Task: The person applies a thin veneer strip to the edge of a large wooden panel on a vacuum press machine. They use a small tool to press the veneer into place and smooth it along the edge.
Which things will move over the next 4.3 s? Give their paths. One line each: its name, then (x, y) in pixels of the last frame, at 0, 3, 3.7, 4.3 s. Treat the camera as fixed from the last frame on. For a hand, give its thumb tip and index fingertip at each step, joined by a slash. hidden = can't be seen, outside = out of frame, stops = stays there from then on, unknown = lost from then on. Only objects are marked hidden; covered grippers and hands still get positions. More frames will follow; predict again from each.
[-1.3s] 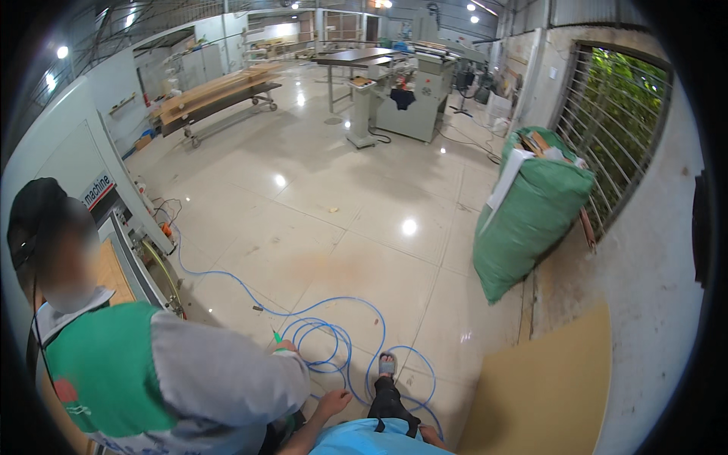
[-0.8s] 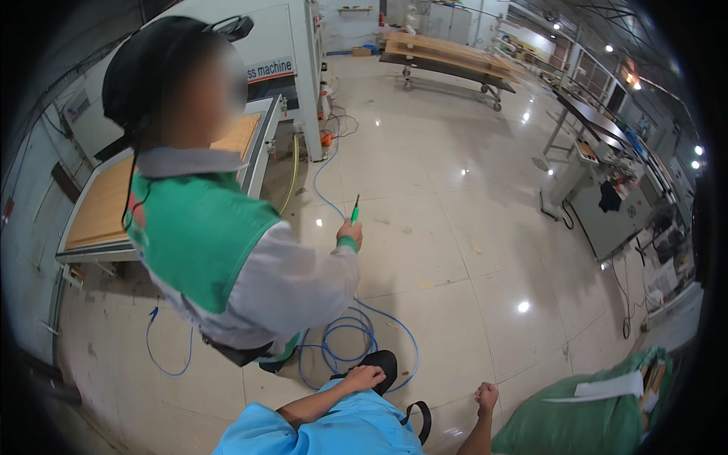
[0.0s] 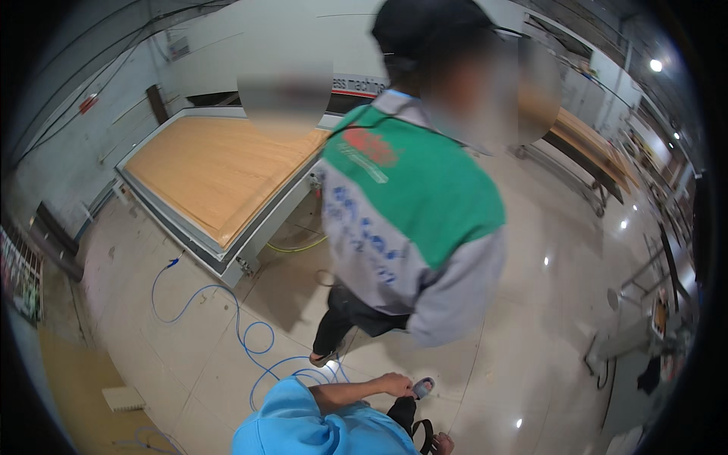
right hand: (438, 429)/(437, 429) (439, 208)/(437, 212) (467, 124)/(468, 128) (495, 92)/(495, 95)

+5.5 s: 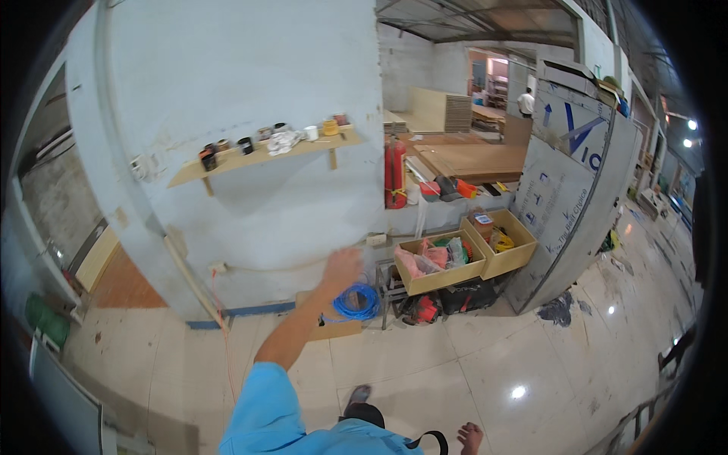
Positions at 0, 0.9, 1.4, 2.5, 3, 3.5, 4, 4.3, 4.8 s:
left hand: (359, 263)/(358, 252) (349, 155)/(348, 144) (353, 152)/(353, 147) (465, 417)/(468, 415) unknown
right hand: (467, 427)/(465, 426) (435, 431)/(433, 436) (416, 452)/(416, 454) outside unknown

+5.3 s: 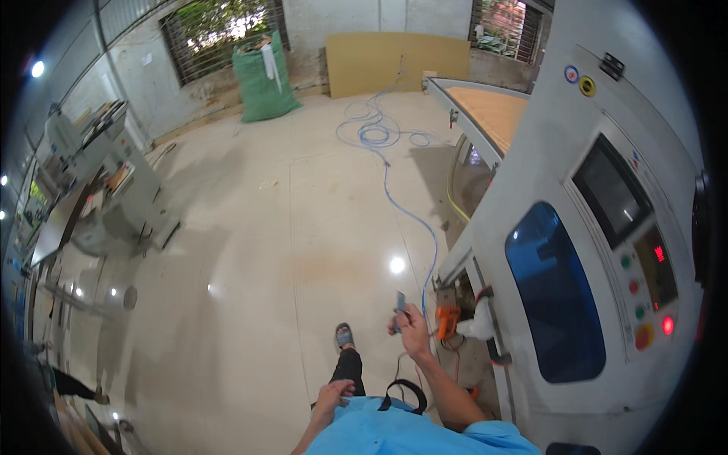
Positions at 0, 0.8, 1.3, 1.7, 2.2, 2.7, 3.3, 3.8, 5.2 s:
thin metal cutter blade: (400, 304) (448, 162) (474, 126) (472, 111) (476, 107) (472, 101) (468, 97) (460, 95) (454, 94)
left hand: (345, 380)/(352, 383) (382, 162)/(384, 169) (429, 104)/(431, 108) (446, 99)/(444, 99) (452, 93)/(451, 97) (427, 86)/(429, 90) (432, 80)/(430, 82) (449, 101)/(448, 100) (447, 101)/(449, 105)
right hand: (399, 313)/(395, 314) (447, 165)/(446, 164) (474, 127)/(475, 129) (472, 110)/(473, 112) (474, 106)/(473, 108) (471, 101)/(469, 102) (467, 96)/(466, 98) (460, 94)/(461, 97) (456, 95)/(456, 95)

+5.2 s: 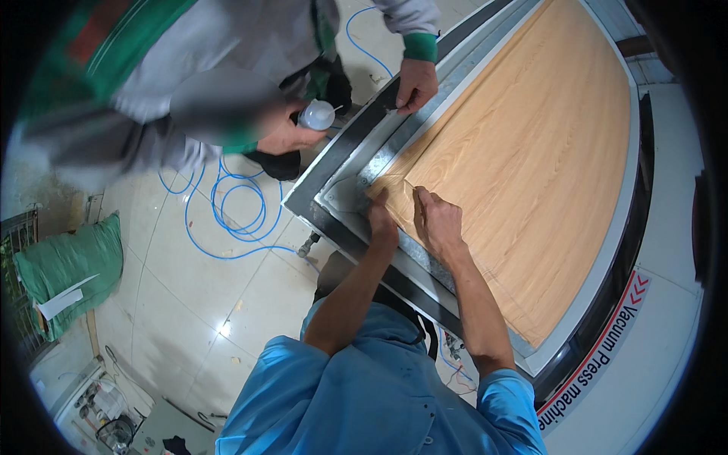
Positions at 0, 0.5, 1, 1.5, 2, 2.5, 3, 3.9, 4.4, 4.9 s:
thin metal cutter blade: (411, 185) (403, 178) (411, 180) (417, 187) (412, 185) (415, 184) (445, 213) (527, 316) (537, 330) (536, 329)
wood-grain veneer edge strip: (430, 243) (428, 244) (431, 245) (440, 248) (440, 249) (442, 250) (444, 250) (456, 268) (478, 284) (465, 280)
left hand: (385, 189)/(389, 184) (386, 189)/(389, 182) (392, 187)/(393, 181) (401, 187)/(396, 179) (401, 186)/(397, 180) unknown
right hand: (422, 202)/(421, 196) (414, 195)/(417, 191) (419, 194)/(418, 189) (431, 208)/(426, 193) (426, 203)/(426, 196) (428, 198)/(423, 189) (456, 224)/(453, 217) (529, 323)/(529, 319) (538, 338)/(538, 338) (537, 337)/(538, 336)

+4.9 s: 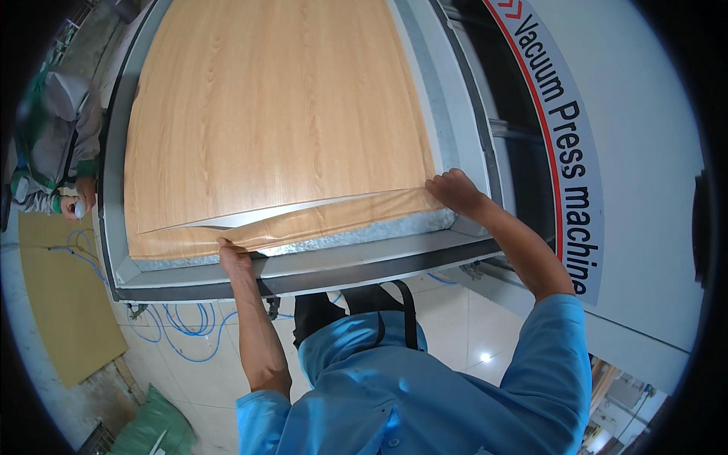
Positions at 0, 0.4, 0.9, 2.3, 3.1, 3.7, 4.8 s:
thin metal cutter blade: (425, 187) (468, 180) (453, 172) (166, 234) (150, 228) (147, 230) (162, 217)
wood-grain veneer edge strip: (290, 226) (292, 229) (276, 249) (200, 240) stops
left hand: (218, 237)/(223, 229) (213, 240)/(220, 229) (212, 260)/(197, 262) (152, 285)/(153, 279) (182, 259)/(177, 247) (180, 257)/(172, 245) (161, 256)/(157, 251)
right hand: (439, 192)/(438, 190) (479, 184)/(477, 182) (464, 178)/(463, 177) (168, 236)/(167, 226) (150, 224)/(151, 225) (146, 224)/(148, 224) (163, 212)/(164, 213)

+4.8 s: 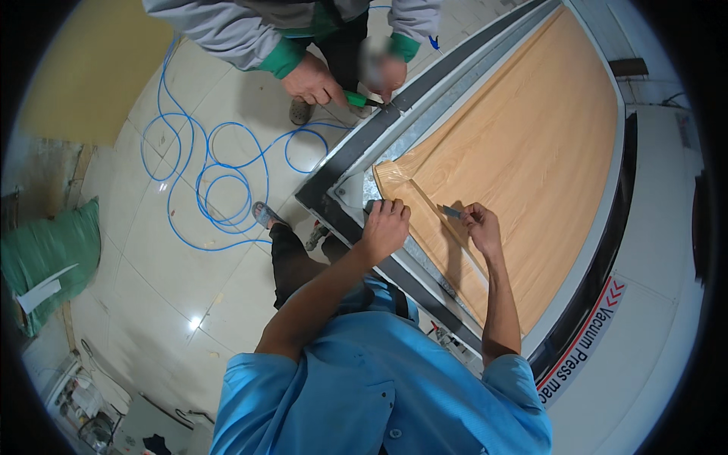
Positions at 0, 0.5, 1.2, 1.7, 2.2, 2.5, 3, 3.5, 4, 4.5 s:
thin metal cutter blade: (450, 212) (422, 191) (427, 196) (423, 186) (424, 187) (434, 205) (471, 234) (486, 264) (466, 241) (283, 130)
left hand: (404, 225)/(401, 214) (402, 224)/(399, 215) (403, 223)/(399, 215) (403, 221)/(399, 215) (402, 220)/(398, 214) (402, 221)/(398, 214) (396, 225)/(396, 216) (389, 228)/(390, 216) (371, 227)/(378, 216) (199, 142)/(202, 136)
right hand: (463, 216)/(461, 217) (435, 198)/(432, 193) (441, 201)/(433, 195) (435, 192)/(427, 184) (440, 194)/(434, 189) (446, 208)/(444, 207) (477, 249)/(473, 251) (486, 265)/(483, 260) (468, 242)/(463, 236) (290, 138)/(283, 137)

